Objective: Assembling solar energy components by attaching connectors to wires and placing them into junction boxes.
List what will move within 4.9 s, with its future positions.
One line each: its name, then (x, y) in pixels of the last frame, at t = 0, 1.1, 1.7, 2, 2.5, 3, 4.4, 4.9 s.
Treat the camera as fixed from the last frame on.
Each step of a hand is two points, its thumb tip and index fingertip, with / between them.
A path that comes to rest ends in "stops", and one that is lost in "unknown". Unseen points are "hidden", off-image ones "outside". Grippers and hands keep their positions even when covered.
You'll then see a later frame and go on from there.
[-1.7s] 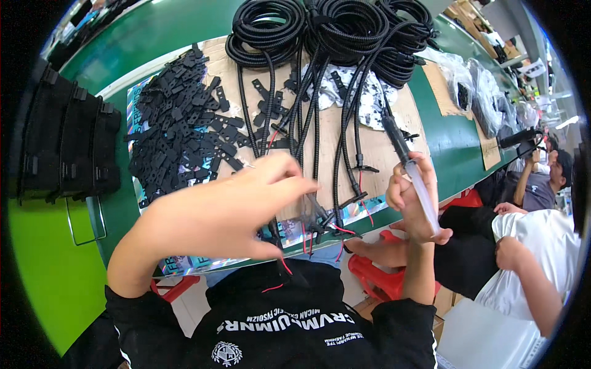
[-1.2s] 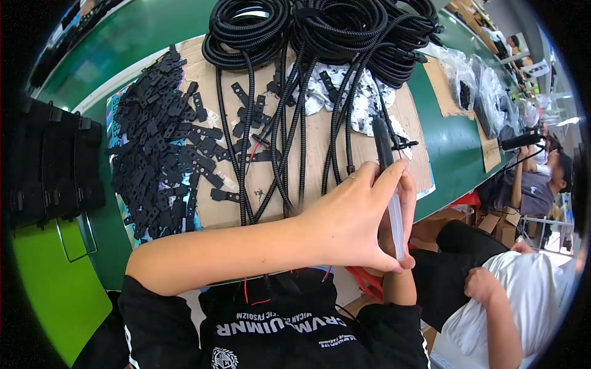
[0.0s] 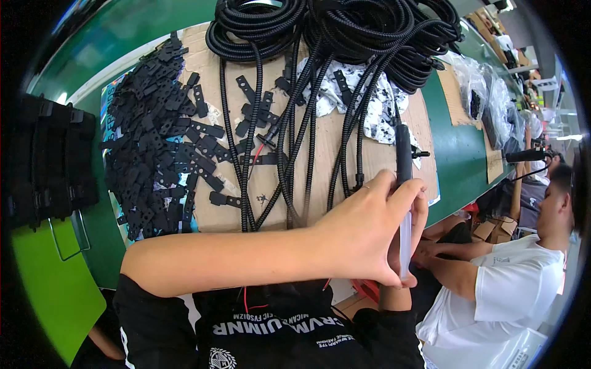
large syringe of black sealant: (404, 180) (417, 174) (414, 171) (423, 199) (385, 198) (351, 218) (444, 240) (367, 298)
coiled black corrugated cable with connector: (257, 20) (257, 20) (257, 20) (257, 20) (257, 20) (257, 20) (242, 25) (257, 12)
left hand: (395, 274)/(420, 182) (456, 162)/(430, 190) (443, 170)/(431, 179) (459, 169)/(443, 189) (414, 163)/(417, 171) (379, 170)/(381, 190) (264, 288)/(290, 265) (263, 212)/(269, 195)
right hand: (402, 224)/(417, 176) (408, 244)/(379, 253) (407, 240)/(381, 253) (377, 293)/(408, 223) (340, 278)/(368, 201) (328, 322)/(341, 216) outside/(470, 218) outside/(367, 343)

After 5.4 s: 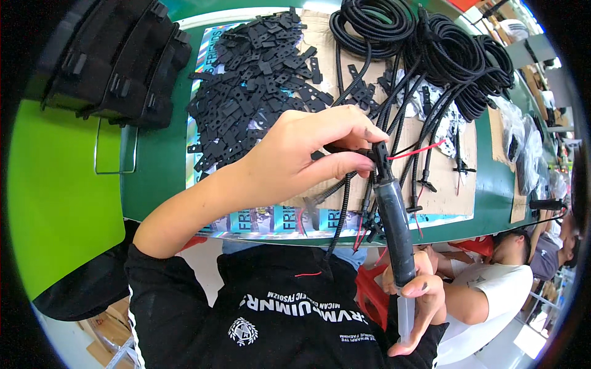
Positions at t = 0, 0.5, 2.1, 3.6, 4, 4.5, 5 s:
large syringe of black sealant: (402, 258) (401, 257) (400, 258) (404, 263) (404, 280) (409, 284) (408, 287)
left hand: (363, 169)/(373, 141) (364, 168)/(378, 140) (358, 170)/(380, 136) (350, 173)/(390, 156) (354, 211)/(387, 193) (350, 229)/(375, 218) (340, 237)/(366, 227)
right hand: (391, 358)/(396, 295) (392, 359)/(396, 297) (388, 358)/(391, 294) (397, 355)/(394, 307) (400, 365)/(406, 322) (426, 357)/(416, 324) (442, 359)/(414, 326)

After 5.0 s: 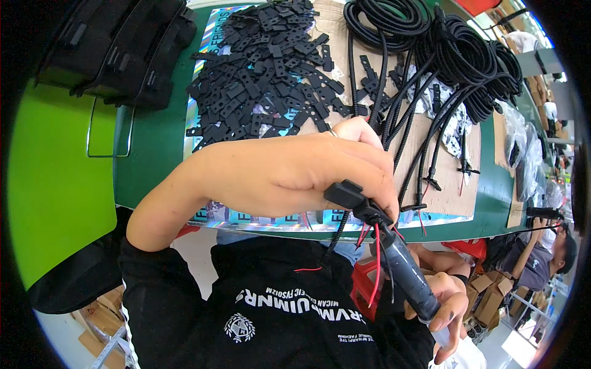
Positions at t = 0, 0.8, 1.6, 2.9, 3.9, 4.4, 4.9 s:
large syringe of black sealant: (413, 286) (424, 290) (469, 205) hidden hidden hidden hidden
coiled black corrugated cable with connector: (388, 18) (403, 18) (422, 22) outside outside (414, 1) (417, 3)
black plastic junction box: (76, 35) (76, 35) (76, 35) hidden (294, 126) (296, 128) (302, 90)
left hand: (352, 232)/(379, 223) (343, 210)/(377, 211) (352, 179)/(364, 164) unknown
right hand: (442, 360)/(420, 327) (449, 358)/(448, 335) (469, 276)/(472, 196) (445, 97)/(463, 90) (381, 107)/(381, 86) (379, 113)/(380, 96) (400, 106)/(404, 102)

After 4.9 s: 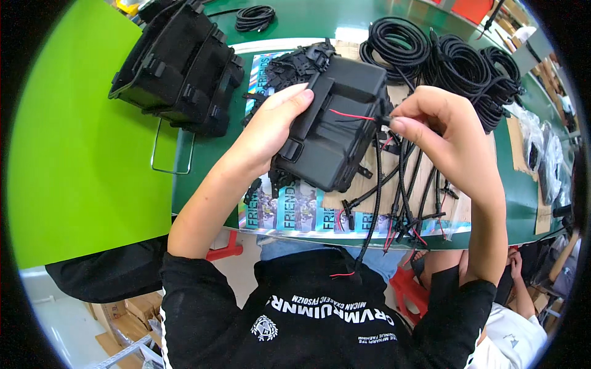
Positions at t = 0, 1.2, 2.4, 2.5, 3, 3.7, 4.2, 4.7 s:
coiled black corrugated cable with connector: (397, 44) (394, 49) (399, 47) (400, 48) (401, 41) (392, 34) stops
black plastic junction box: (332, 123) (330, 133) (329, 134) (328, 133) (332, 132) (341, 99) (345, 98) (343, 107)
left hand: (313, 90)/(331, 92) (312, 101)/(329, 104) (310, 118)/(301, 101) (313, 120)/(309, 91) (322, 128)/(318, 99) (317, 133)/(320, 121) (338, 149)/(334, 120) (323, 134)/(313, 112)
right hand: (396, 125)/(402, 122) (357, 114)/(367, 116) (346, 109)/(358, 106) (343, 109)/(357, 108) (345, 128)/(351, 113) (350, 154)/(351, 147) (348, 154)/(346, 146) (389, 67)/(380, 48)

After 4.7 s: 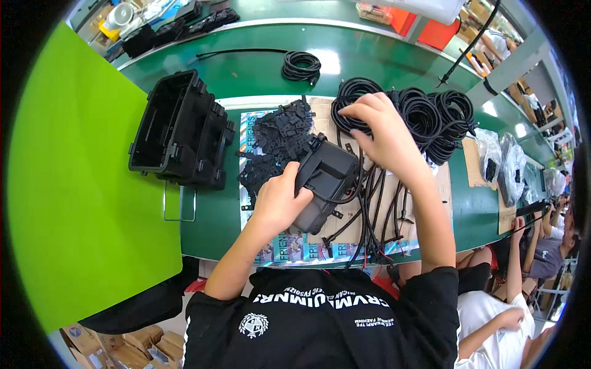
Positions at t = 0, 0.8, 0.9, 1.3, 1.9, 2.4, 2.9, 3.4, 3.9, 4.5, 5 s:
coiled black corrugated cable with connector: (358, 103) (491, 117) (528, 155) (496, 153) (480, 165) stops
black plastic junction box: (321, 184) (401, 198) (447, 218) (473, 216) stops
coiled black corrugated cable: (300, 66) (300, 66) (300, 66) (300, 66) (300, 66) (331, 60) (458, 183) (357, 111) (347, 115) stops
small flat black plastic clip: hidden hidden hidden hidden hidden (331, 211) (331, 211) (331, 211) (328, 209) (346, 233) (332, 232)
left hand: (305, 189)/(295, 170) (336, 195)/(345, 169) (406, 206)/(410, 187) (474, 210)/(467, 212) (431, 212)/(438, 203) (276, 179)/(299, 176) (299, 102)/(319, 94) (279, 257)/(282, 255) (232, 256)/(236, 232) (321, 237)/(323, 238) (333, 249)/(330, 235)
right hand: (355, 137)/(348, 122) (456, 158)/(478, 137) (497, 184)/(512, 168) (485, 175)/(489, 166) (370, 125)/(366, 108) (324, 79)/(329, 65) (461, 230)/(465, 206) (362, 129)/(358, 110) (330, 218)/(331, 202) (348, 243)/(348, 232) (335, 243)/(339, 233)

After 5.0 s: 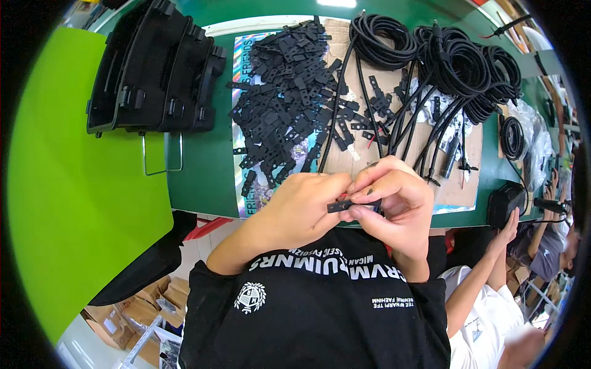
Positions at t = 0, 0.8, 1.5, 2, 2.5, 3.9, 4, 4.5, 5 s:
large syringe of black sealant: (448, 166) (448, 166) (448, 166) (448, 166) (448, 166) (448, 166) (448, 166) (457, 171) (375, 230)
coiled black corrugated cable: (383, 40) (383, 42) (387, 45) (388, 44) (387, 42) (395, 44) (396, 44) (398, 44) (388, 41)
small flat black plastic clip: (353, 205) (377, 208) (344, 188) (362, 193) (349, 183) (279, 140) (294, 146) (335, 164) (346, 142)
left hand: (347, 213)/(345, 194) (344, 219)/(345, 210) (338, 203)/(357, 178) (339, 205)/(350, 191) (348, 202)/(355, 183) (273, 150)/(266, 124) (285, 156)/(281, 130) (321, 172)/(324, 148) (340, 155)/(337, 129)
right hand: (353, 212)/(360, 201) (367, 210)/(373, 202) (382, 206)/(382, 198) (370, 202)/(373, 182) (365, 202)/(367, 189) (437, 227)/(455, 169) (427, 228)/(443, 168) (428, 224)/(453, 168) (375, 328)/(370, 250)

